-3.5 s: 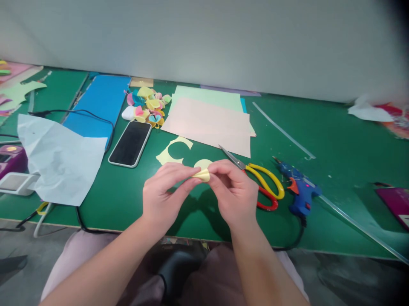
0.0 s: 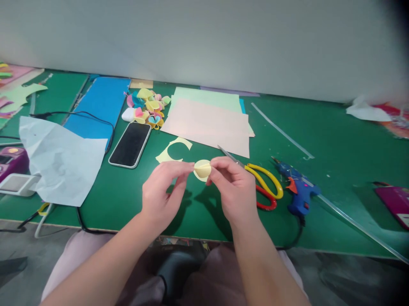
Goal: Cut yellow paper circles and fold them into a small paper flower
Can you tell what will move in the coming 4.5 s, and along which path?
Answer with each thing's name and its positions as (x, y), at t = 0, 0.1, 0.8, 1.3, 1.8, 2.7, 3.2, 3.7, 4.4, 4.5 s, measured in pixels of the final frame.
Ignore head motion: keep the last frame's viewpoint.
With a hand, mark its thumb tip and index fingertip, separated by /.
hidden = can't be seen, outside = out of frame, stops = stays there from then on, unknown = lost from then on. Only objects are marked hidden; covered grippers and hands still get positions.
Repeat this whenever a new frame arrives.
folded yellow paper petal: (203, 171) (203, 171) (204, 174) (201, 176) (197, 172) (196, 175) stops
left hand: (182, 176)/(195, 172) (181, 178)/(197, 176) (184, 175)/(202, 176) (187, 176)/(197, 176) (192, 174)/(192, 171) (192, 177)/(196, 176) (191, 178)/(194, 178) (190, 178)/(193, 179) stops
right hand: (207, 167)/(207, 169) (206, 166)/(206, 168) (203, 169)/(205, 172) (201, 168)/(202, 178) (204, 173)/(202, 177) (201, 175)/(199, 178) (201, 176)/(200, 179) (200, 176)/(199, 181) (204, 175)/(203, 172) (202, 176)/(202, 173)

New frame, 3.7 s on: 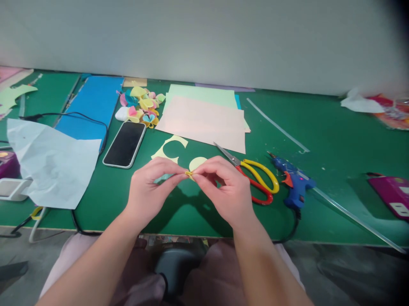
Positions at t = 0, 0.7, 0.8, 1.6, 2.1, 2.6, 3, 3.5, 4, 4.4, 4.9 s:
folded yellow paper petal: (189, 174) (192, 174) (191, 174) (191, 173) (190, 176) (190, 175) (190, 175) (195, 174) (198, 173) (195, 174) (194, 174)
right hand: (194, 173)/(193, 178) (198, 172)/(197, 169) (196, 173)/(195, 170) (196, 172)/(195, 178) (195, 173)/(195, 180) (194, 174)/(194, 181) (194, 173)/(195, 181) (198, 172)/(199, 179) (202, 168)/(203, 172) (199, 170)/(200, 175) (196, 170)/(197, 174)

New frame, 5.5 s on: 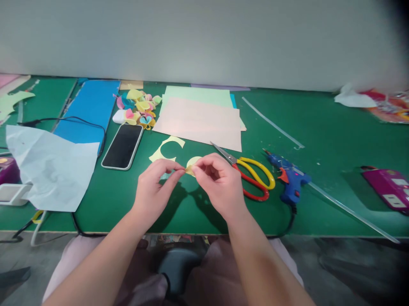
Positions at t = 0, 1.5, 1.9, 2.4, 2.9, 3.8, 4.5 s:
folded yellow paper petal: (190, 171) (183, 164) (184, 166) (184, 165) (184, 165) (186, 171) (187, 174)
left hand: (180, 170)/(182, 173) (177, 169)/(171, 162) (175, 169)/(170, 158) (174, 168)/(165, 153) (174, 169)/(165, 151) (180, 170)/(171, 149) (180, 169)/(172, 153)
right hand: (193, 167)/(194, 171) (183, 172)/(185, 173) (185, 170)/(186, 173) (185, 170)/(186, 173) (186, 169)/(187, 174) (196, 168)/(183, 168) (192, 171)/(181, 171)

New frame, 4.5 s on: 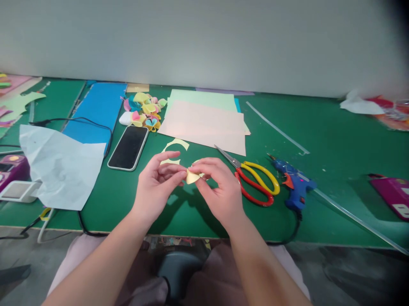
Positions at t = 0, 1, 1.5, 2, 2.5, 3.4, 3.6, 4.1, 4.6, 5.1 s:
folded yellow paper petal: (192, 177) (198, 170) (194, 172) (187, 170) (189, 172) (189, 173) (188, 173) (185, 173) stops
left hand: (186, 172)/(178, 156) (194, 181)/(193, 163) (186, 178)/(195, 165) (184, 172)/(186, 165) (186, 172)/(191, 173) (189, 174)/(194, 168) (188, 173)/(191, 166) (187, 173)/(189, 167) (183, 172)/(185, 165) (180, 177)/(186, 166)
right hand: (197, 174)/(188, 174) (203, 170)/(197, 169) (199, 173)/(192, 170) (193, 179)/(189, 164) (199, 172)/(187, 165) (200, 170)/(188, 166) (200, 170)/(188, 165) (196, 173)/(186, 167) (198, 171)/(189, 167) (192, 174)/(184, 170)

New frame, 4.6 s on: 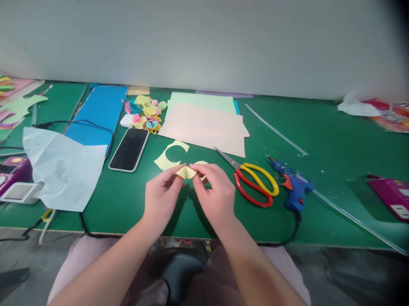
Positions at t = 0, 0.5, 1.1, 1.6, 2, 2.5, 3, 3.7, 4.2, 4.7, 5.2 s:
folded yellow paper petal: (186, 173) (185, 174) (186, 173) (192, 175) (194, 172) (215, 160) (206, 162) (198, 168) stops
yellow paper circle: (201, 165) (201, 165) (201, 165) (201, 165) (201, 165) (204, 171) (219, 210) (175, 168) (188, 172) (184, 178) (184, 181)
left hand: (183, 173)/(186, 166) (180, 179)/(186, 168) (182, 174)/(185, 167) (186, 173)/(189, 168) (187, 172)/(190, 170) (204, 188)/(204, 174) (217, 243)/(225, 221) (170, 163)/(171, 164) (184, 180)/(185, 165) (186, 186)/(178, 155) (183, 180)/(177, 159)
right hand: (198, 173)/(189, 168) (192, 176)/(185, 171) (193, 173)/(188, 167) (196, 167)/(192, 165) (198, 166)/(195, 163) (224, 158)/(221, 152) (214, 160)/(210, 156) (203, 167)/(197, 166) (199, 177)/(199, 175) (194, 181)/(197, 182) (192, 181)/(197, 170)

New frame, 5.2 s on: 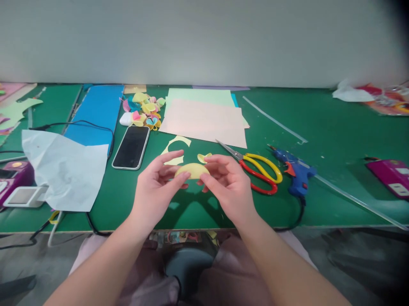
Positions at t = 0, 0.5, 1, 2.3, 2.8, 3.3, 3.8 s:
left hand: (191, 170)/(183, 151) (190, 172)/(182, 155) (184, 168)/(178, 149) (195, 180)/(190, 155) (191, 174)/(184, 154) stops
right hand: (200, 172)/(203, 161) (199, 173)/(203, 164) (203, 175)/(198, 178) (193, 177)/(201, 165) (198, 171)/(200, 174) (197, 171)/(198, 176) (196, 172)/(196, 175)

